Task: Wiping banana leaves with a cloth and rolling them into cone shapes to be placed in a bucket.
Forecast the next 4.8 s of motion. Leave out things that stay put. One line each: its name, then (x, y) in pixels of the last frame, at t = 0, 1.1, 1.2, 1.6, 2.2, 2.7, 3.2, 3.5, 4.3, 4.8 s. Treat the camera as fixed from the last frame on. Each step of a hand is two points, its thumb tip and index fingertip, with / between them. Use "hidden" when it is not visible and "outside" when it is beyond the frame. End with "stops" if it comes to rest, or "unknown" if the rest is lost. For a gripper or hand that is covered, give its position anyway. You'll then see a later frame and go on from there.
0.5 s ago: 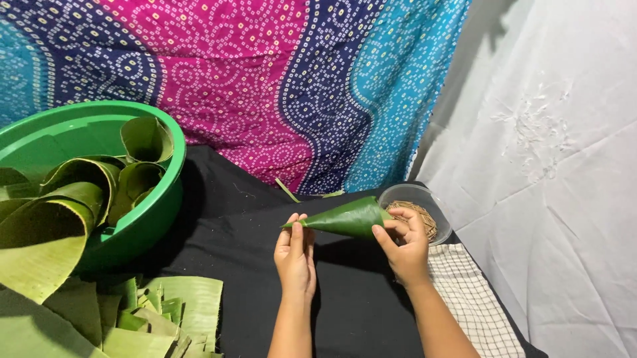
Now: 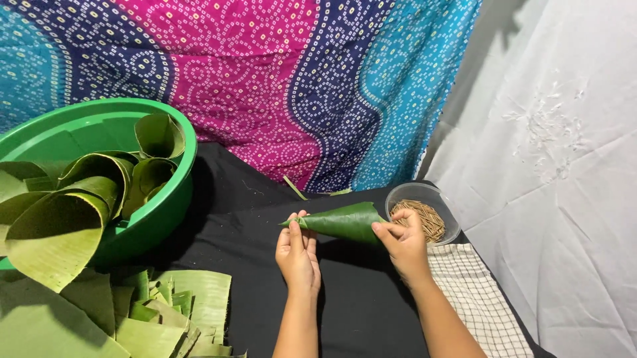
rolled green banana leaf cone: (344, 221) (328, 233) (327, 237) (330, 235) (326, 248) (327, 251) (328, 252) (326, 251) (337, 239) (329, 237)
left hand: (290, 226)/(297, 216) (289, 225)/(285, 221) (292, 227)/(292, 222) (295, 225)/(290, 218) (293, 228)/(308, 218) (309, 228)/(312, 215) (313, 225)/(313, 217) (303, 225)/(307, 214) (341, 235)/(316, 210) (311, 220)/(305, 219)
right hand: (379, 229)/(395, 221) (350, 255)/(350, 247) (348, 262)/(343, 256) (341, 255)/(341, 246) (348, 251)/(353, 218) (349, 256)/(346, 223) (352, 247)/(344, 237) (354, 246)/(346, 242) (358, 243)/(360, 235) (354, 252)/(348, 235)

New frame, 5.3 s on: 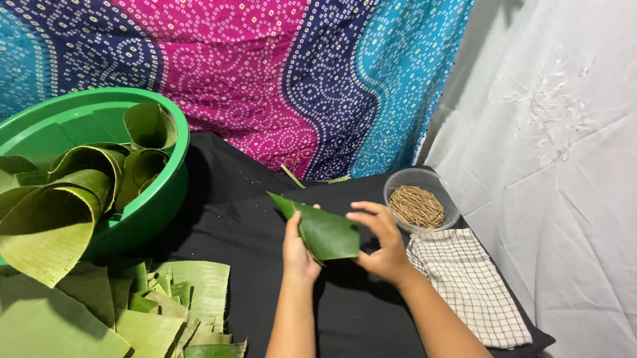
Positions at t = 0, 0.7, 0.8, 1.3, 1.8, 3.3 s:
rolled green banana leaf cone: (323, 231) (320, 218) (319, 219) (325, 229) (328, 227) (56, 249)
left hand: (300, 214)/(307, 209) (315, 208)/(315, 205) (312, 207)/(313, 204) (311, 214)/(321, 205) (307, 209)/(293, 209) (14, 296)/(24, 255)
right hand: (347, 243)/(347, 218) (331, 248)/(336, 249) (331, 253)/(333, 249) (351, 232)/(336, 230) (356, 235)/(347, 221) (96, 260)/(67, 221)

